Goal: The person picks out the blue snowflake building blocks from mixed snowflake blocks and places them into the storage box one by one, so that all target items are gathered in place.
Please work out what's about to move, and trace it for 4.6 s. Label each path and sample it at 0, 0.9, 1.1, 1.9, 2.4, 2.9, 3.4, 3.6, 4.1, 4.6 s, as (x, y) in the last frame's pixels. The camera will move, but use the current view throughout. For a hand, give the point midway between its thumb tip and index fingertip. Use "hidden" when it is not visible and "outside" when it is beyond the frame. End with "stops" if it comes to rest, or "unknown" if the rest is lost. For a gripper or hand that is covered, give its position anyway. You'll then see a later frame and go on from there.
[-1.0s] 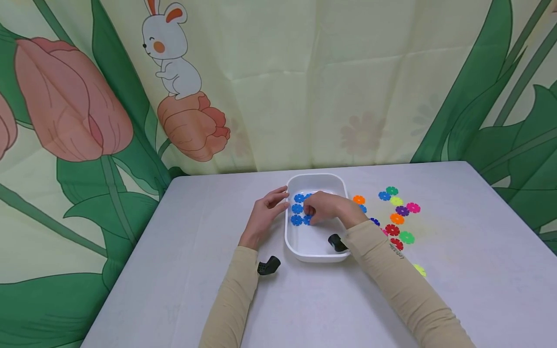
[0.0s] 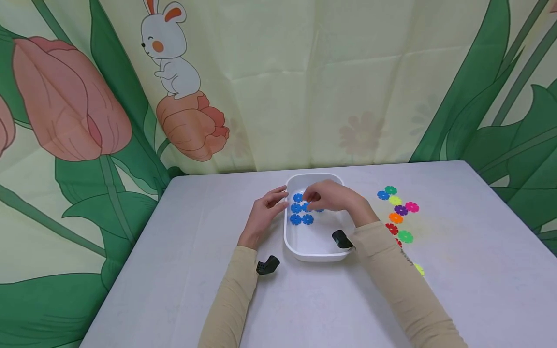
blue snowflake block: (361, 208) (361, 208) (361, 208) (358, 208) (357, 208) (361, 206) (370, 201) stops
right hand: (309, 206) (364, 188) (368, 196) (362, 207) (361, 207) (363, 208) (375, 204) stops

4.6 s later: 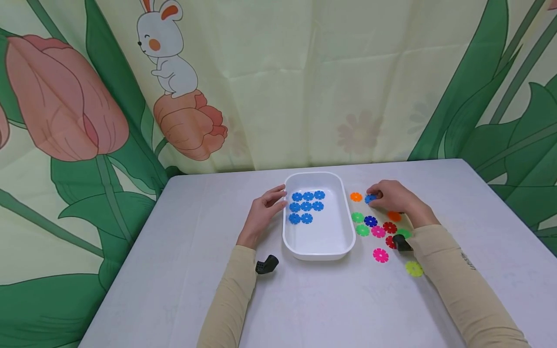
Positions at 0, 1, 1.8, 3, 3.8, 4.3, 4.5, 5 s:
blue snowflake block: (370, 198) (363, 184) (335, 177) (310, 195) (310, 201) (312, 204) (313, 207) (317, 211)
right hand: (372, 201) (364, 187) (339, 179) (313, 197) (312, 203) (314, 205) (316, 208) (318, 214)

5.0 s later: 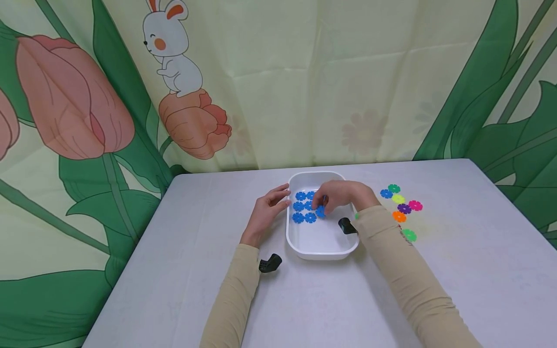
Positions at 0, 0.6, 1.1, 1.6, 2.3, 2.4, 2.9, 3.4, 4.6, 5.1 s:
right hand: (322, 213) (321, 217) (321, 216) (320, 216) (345, 181) (354, 178) (389, 183) (390, 194) (386, 198) (383, 197)

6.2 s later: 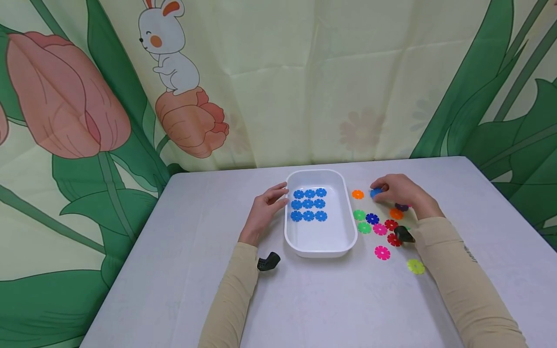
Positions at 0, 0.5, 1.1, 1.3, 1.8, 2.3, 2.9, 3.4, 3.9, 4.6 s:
blue snowflake block: (375, 192) (371, 188) (350, 174) (340, 173) (313, 181) (303, 197) (299, 219) (299, 227) stops
right hand: (376, 194) (373, 189) (353, 175) (343, 173) (315, 181) (306, 198) (302, 218) (301, 226) stops

